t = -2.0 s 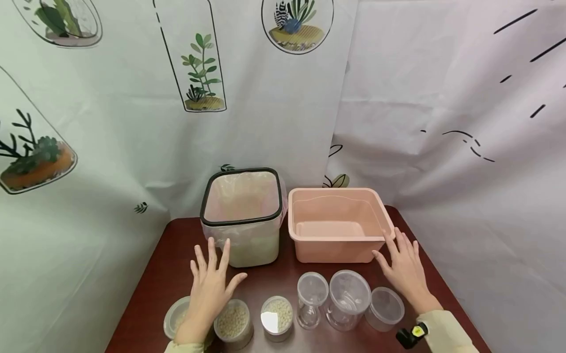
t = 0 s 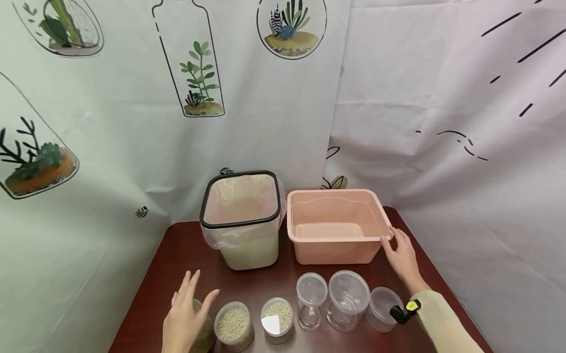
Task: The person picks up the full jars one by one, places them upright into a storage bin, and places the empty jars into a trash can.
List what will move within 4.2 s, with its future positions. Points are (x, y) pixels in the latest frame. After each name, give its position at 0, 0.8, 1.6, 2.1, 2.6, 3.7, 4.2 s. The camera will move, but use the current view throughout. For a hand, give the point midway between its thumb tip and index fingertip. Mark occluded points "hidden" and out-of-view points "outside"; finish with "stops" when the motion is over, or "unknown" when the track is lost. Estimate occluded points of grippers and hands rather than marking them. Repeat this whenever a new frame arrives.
clear lidded jar of pale beans: (196, 328) (196, 328) (196, 324) (194, 322) (194, 318) (229, 275) (251, 265)
left hand: (202, 286) (185, 309) (189, 319) (189, 317) (185, 312) (212, 270) (235, 260)

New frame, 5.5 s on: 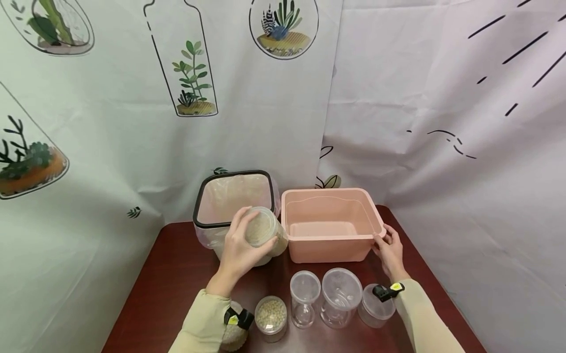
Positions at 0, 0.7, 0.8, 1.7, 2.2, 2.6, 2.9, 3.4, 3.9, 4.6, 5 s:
clear lidded jar of pale beans: (265, 230) (285, 218) (286, 219) (294, 216) (298, 220) (302, 221) (304, 223) (308, 227) stops
left hand: (263, 228) (285, 218) (288, 218) (295, 214) (300, 219) (304, 221) (306, 225) (310, 229) (310, 229) (308, 225) (303, 222)

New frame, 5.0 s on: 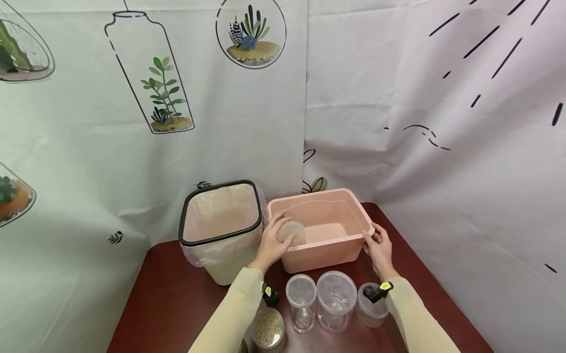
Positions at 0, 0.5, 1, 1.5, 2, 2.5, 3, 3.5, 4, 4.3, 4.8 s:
left hand: (288, 229) (280, 233) (268, 253) (254, 281) (238, 300) (214, 325) (216, 338) (224, 343) (227, 345) (228, 344) (224, 341)

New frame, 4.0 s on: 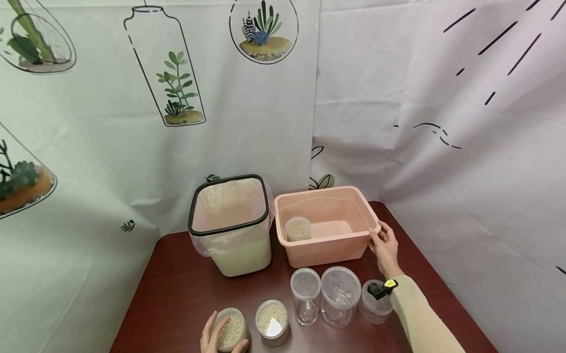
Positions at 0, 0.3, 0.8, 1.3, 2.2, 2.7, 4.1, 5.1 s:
clear lidded jar of pale beans: (230, 331) (230, 331) (229, 328) (219, 312) (233, 287) (247, 271) (279, 239) (302, 219)
left hand: (232, 334) (233, 333) (229, 330) (220, 315) (229, 292) (240, 279) (273, 241) (297, 222)

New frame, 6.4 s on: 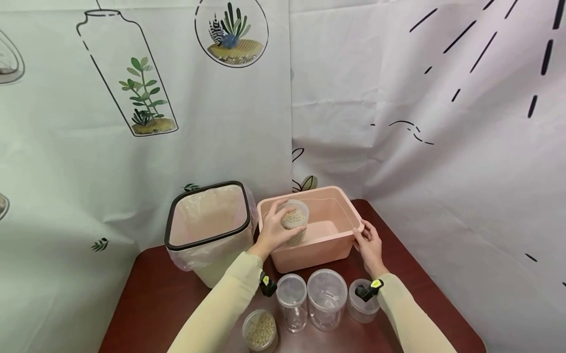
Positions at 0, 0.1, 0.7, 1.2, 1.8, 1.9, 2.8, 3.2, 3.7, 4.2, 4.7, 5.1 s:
clear lidded jar of pale beans: (294, 220) (295, 219) (301, 218) (309, 220) (314, 220) (315, 221) (311, 229) (311, 231) (307, 234) stops
left hand: (297, 220) (297, 220) (303, 219) (310, 218) (316, 223) (318, 224) (310, 230) (310, 230) (300, 228) (288, 227) (273, 236) (268, 251)

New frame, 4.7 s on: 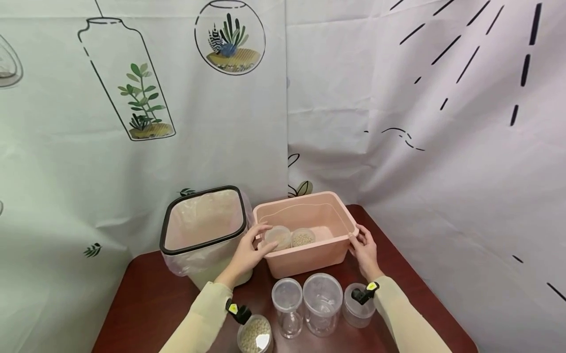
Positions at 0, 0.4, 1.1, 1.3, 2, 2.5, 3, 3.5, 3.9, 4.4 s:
short shiny-lidded jar of pale beans: (256, 335) (256, 335) (256, 335) (256, 335) (256, 335) (256, 335) (256, 336) (255, 336) (251, 332) (242, 316)
left hand: (270, 238) (265, 253) (254, 284) (252, 293) (249, 317) (254, 332) (256, 341) (258, 340) (253, 333) (244, 317)

